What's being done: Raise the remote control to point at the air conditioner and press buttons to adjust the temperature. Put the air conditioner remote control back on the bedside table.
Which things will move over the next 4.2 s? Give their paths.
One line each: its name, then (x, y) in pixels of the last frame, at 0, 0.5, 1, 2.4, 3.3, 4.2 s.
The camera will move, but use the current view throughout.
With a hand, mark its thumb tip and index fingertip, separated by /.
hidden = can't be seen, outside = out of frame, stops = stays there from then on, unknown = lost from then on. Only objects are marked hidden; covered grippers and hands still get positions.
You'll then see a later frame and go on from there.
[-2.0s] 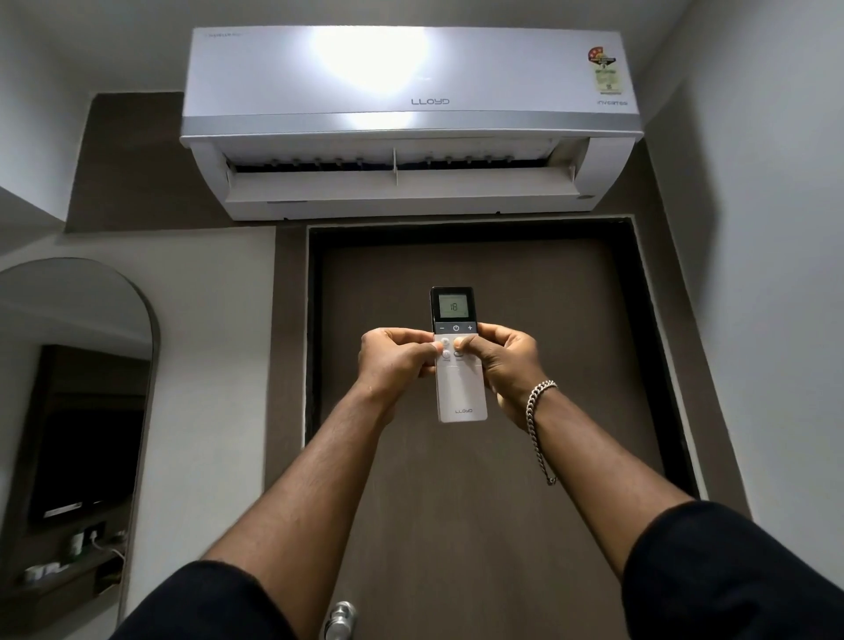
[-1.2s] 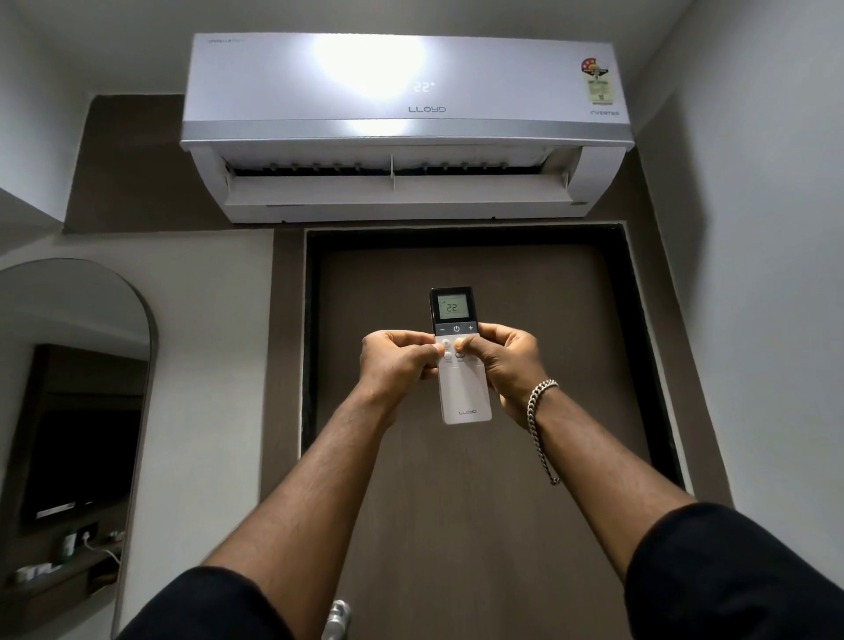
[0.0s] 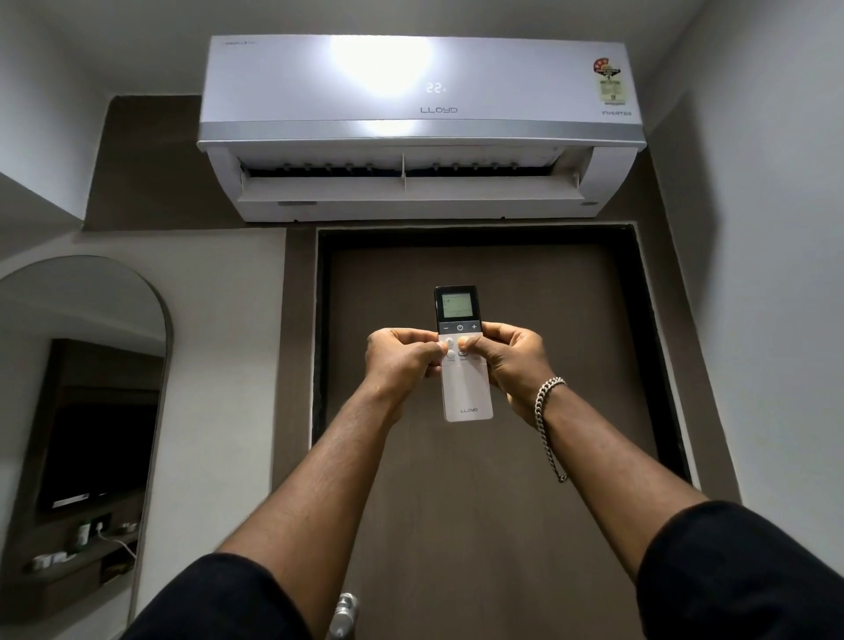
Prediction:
white air conditioner remote with black display: (463, 352) (462, 355) (468, 357) (457, 359) outside hidden
left hand: (444, 345)/(437, 346) (444, 345)/(435, 348) (450, 349)/(444, 350) (440, 350)/(433, 354) outside unknown
right hand: (462, 340)/(477, 328) (473, 329)/(476, 328) (478, 328)/(474, 338) (465, 332)/(462, 333) outside unknown

